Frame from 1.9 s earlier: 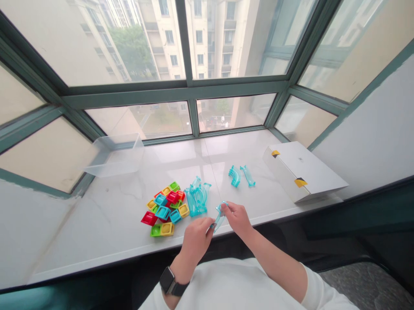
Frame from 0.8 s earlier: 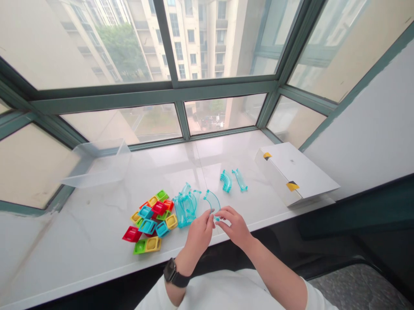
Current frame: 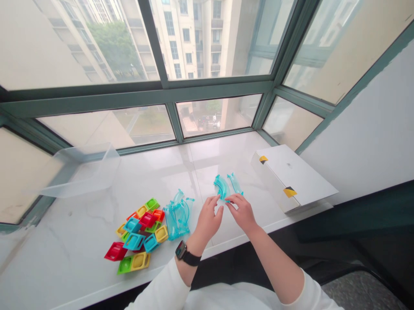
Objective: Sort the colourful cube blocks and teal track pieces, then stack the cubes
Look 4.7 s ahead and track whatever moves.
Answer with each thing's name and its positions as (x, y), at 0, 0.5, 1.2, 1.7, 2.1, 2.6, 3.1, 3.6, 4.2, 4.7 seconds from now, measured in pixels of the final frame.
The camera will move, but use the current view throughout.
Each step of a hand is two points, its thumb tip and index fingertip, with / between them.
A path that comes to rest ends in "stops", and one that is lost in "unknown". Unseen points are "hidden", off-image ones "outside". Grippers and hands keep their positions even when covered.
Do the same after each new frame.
left hand: (221, 206)/(222, 195) (221, 198)/(221, 189) (222, 198)/(221, 188) (221, 198)/(221, 189) (222, 198)/(221, 189) (222, 199)/(220, 189) (222, 199)/(221, 189) (199, 215)/(198, 204) (169, 256)/(171, 245) (165, 270)/(170, 256)
right hand: (228, 202)/(225, 201) (227, 193)/(224, 192) (227, 192)/(224, 191) (226, 193)/(223, 192) (226, 193)/(223, 192) (226, 193)/(223, 192) (226, 193)/(223, 192) (230, 200)/(227, 193) (197, 238)/(195, 232) (191, 232)/(189, 231)

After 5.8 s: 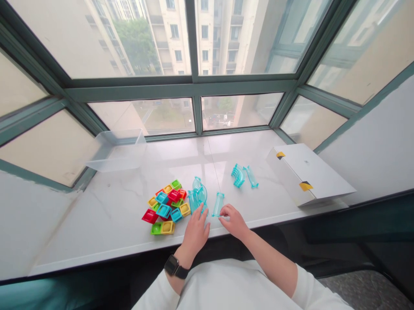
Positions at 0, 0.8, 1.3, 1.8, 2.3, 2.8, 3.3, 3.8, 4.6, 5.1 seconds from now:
straight teal track piece: (218, 205) (215, 206) (218, 201) (228, 212) (226, 214) (213, 203) (215, 200) (222, 184) stops
left hand: (207, 222)/(210, 210) (216, 205)/(221, 205) (217, 210)/(217, 215) (223, 220)/(226, 221) (221, 218)/(223, 226) (213, 206)/(214, 206) (219, 206)/(217, 202) (208, 215)/(208, 213) (209, 222)/(209, 221) (209, 222)/(209, 221)
right hand: (222, 217)/(221, 218) (220, 220)/(217, 218) (222, 209)/(218, 209) (226, 201)/(222, 213) (225, 207)/(222, 214) (215, 224)/(216, 207) (221, 215)/(222, 204) (223, 195)/(226, 190) stops

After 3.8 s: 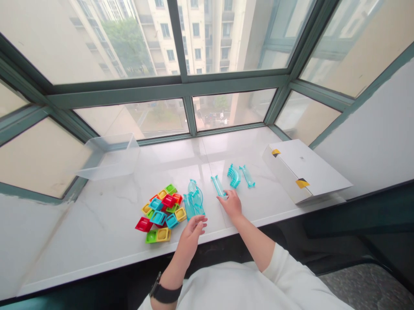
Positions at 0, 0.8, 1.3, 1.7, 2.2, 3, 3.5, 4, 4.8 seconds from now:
left hand: (203, 220)/(204, 218) (204, 227)/(206, 226) (204, 227)/(206, 226) (203, 228)/(205, 227) (203, 229)/(205, 228) (203, 228)/(204, 228) (195, 223)/(195, 219) (195, 229)/(195, 219) (195, 231)/(196, 221)
right hand: (219, 196)/(223, 191) (219, 194)/(223, 190) (219, 194)/(223, 191) (219, 194)/(224, 191) (219, 194)/(224, 189) (219, 194)/(223, 190) (218, 204)/(219, 203) (198, 220)/(202, 220) (206, 214)/(208, 221)

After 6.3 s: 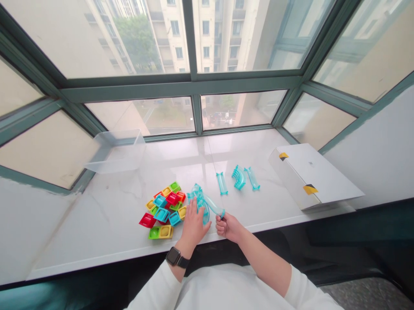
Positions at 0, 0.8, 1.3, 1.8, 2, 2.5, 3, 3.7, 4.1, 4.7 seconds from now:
arched teal ramp track piece: (213, 207) (211, 194) (209, 201) (220, 210) (219, 211) (205, 207) (205, 205) (254, 180) (259, 174) (252, 176)
left hand: (207, 221)/(205, 211) (211, 214)/(212, 206) (207, 214)/(210, 209) (210, 220)/(212, 215) (212, 223)/(215, 218) (209, 212)/(209, 209) (214, 210)/(210, 205) (207, 220)/(206, 215) (203, 219)/(202, 216) (202, 218)/(201, 216)
right hand: (218, 214)/(220, 220) (216, 214)/(218, 219) (215, 223)/(215, 220) (225, 202)/(222, 212) (223, 204)/(223, 215) (213, 225)/(215, 209) (216, 222)/(216, 205) (259, 198)/(262, 190) (259, 183)/(264, 181) (252, 183)/(256, 180)

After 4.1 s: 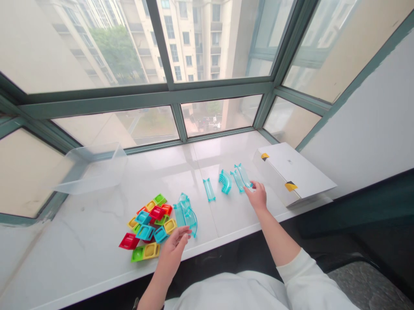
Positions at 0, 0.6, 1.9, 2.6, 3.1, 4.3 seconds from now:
curved teal track piece: (192, 220) (192, 220) (192, 220) (193, 227) (200, 226) (197, 225)
left hand: (188, 232)/(189, 229) (187, 231)/(188, 229) (182, 233)/(181, 226) (188, 246)/(189, 227) (186, 240)/(192, 230) (191, 237)/(193, 232)
right hand: (245, 186)/(250, 182) (239, 186)/(243, 183) (209, 228)/(208, 224) (202, 228)/(203, 236) (210, 230)/(211, 236) (202, 229)/(207, 236)

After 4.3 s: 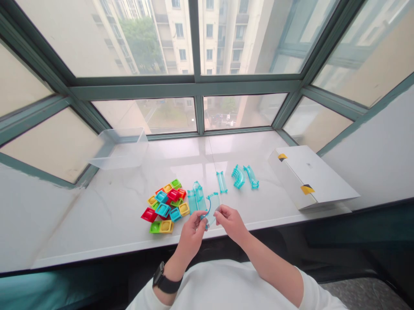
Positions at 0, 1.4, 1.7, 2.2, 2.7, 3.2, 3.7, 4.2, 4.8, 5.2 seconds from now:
curved teal track piece: (213, 208) (211, 208) (210, 209) (208, 202) (222, 190) (244, 174) stops
left hand: (206, 219)/(207, 215) (214, 220)/(211, 226) (213, 219)/(215, 228) (208, 211)/(215, 215) (207, 210)/(212, 208) (202, 213)/(207, 217) (203, 212)/(207, 217) stops
right hand: (215, 213)/(219, 221) (217, 219)/(214, 208) (217, 216)/(213, 205) (217, 219)/(211, 212) (230, 206)/(226, 204) (251, 182)/(249, 181) (245, 180)/(243, 179) (244, 181)/(242, 180) (244, 181)/(242, 180) (246, 184)/(245, 179)

